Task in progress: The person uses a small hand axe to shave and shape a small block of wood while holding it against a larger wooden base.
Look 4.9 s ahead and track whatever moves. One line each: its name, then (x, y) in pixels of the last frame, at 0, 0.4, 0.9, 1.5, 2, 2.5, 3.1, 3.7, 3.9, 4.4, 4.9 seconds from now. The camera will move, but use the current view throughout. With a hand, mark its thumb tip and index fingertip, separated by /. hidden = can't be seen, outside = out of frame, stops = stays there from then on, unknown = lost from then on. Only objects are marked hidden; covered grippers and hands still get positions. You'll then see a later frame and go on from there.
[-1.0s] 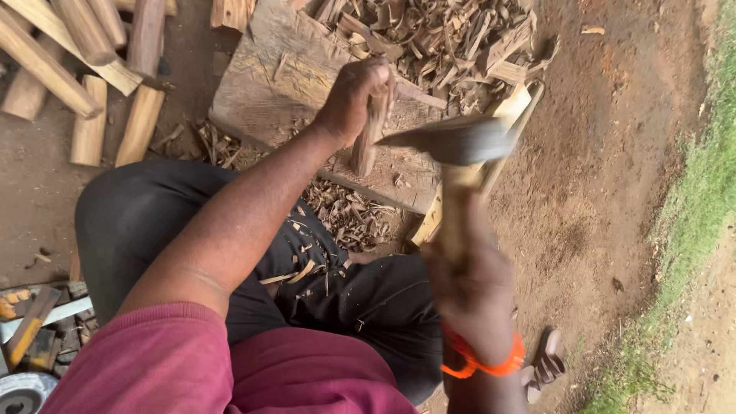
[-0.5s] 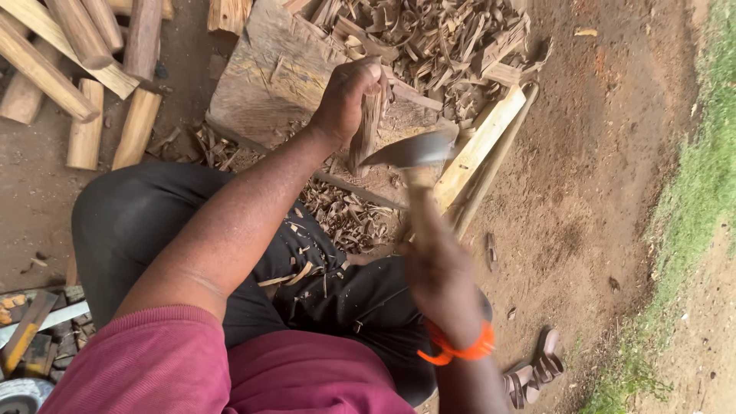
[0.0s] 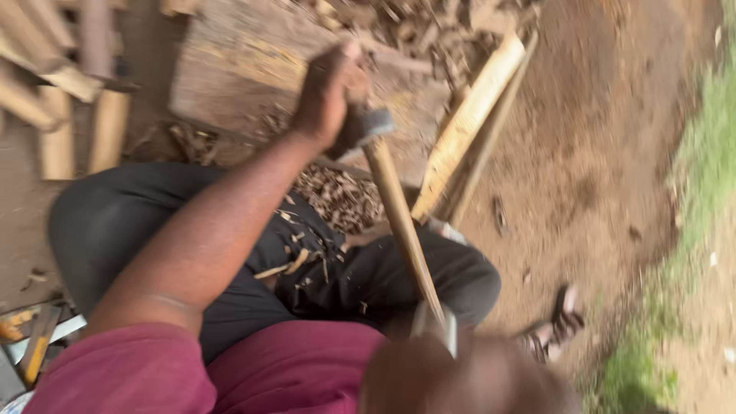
small hand axe with wooden handle: (389, 190) (389, 184) (383, 165) (419, 131) (423, 136) (450, 124) (471, 138) (391, 155) (394, 166) (510, 135) (521, 119)
small brown wood block: (351, 98) (351, 94) (344, 98) (340, 107) (341, 103) (338, 104) (334, 96) (328, 91) (334, 84) (340, 105) (338, 107)
left hand: (349, 50)/(351, 83) (339, 40)/(349, 72) (349, 44)/(360, 72) (351, 49)/(353, 78) (348, 52)/(360, 73) (338, 43)/(350, 69) (333, 34)/(349, 63) (325, 30)/(341, 60) (323, 10)/(345, 27) (344, 54)/(352, 79) (346, 50)/(355, 74)
right hand: (368, 261)/(398, 204) (383, 280)/(418, 230) (384, 251)/(400, 181) (408, 241)/(441, 160) (406, 241)/(439, 169) (422, 240)/(471, 162) (428, 252)/(493, 185) (387, 239)/(398, 181) (387, 239)/(411, 177) (444, 264)/(535, 187) (452, 256)/(543, 179)

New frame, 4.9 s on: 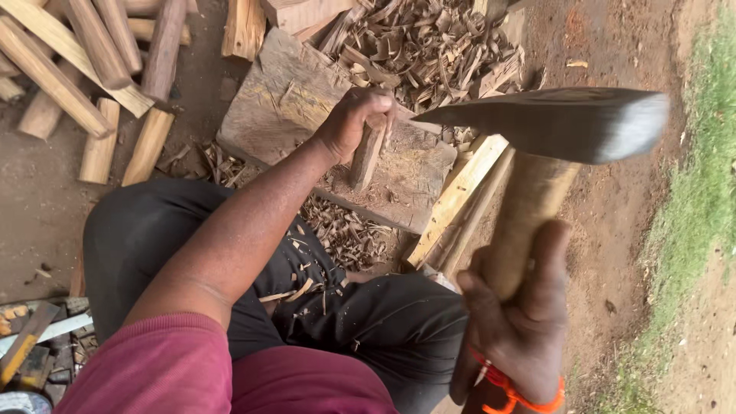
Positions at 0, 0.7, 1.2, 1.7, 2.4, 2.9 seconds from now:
small hand axe with wooden handle: (538, 178) (401, 201) (408, 194) (404, 206) (447, 187) (494, 187)
left hand: (385, 102)/(387, 122) (385, 97)/(386, 119) (382, 96)/(386, 112) (373, 86)/(383, 99) (380, 93)/(392, 113) (391, 109)/(393, 130)
right hand: (469, 287)/(553, 228) (397, 268)/(418, 207) (402, 264)/(426, 202) (398, 270)/(416, 208) (421, 279)/(460, 221) (446, 280)/(504, 222)

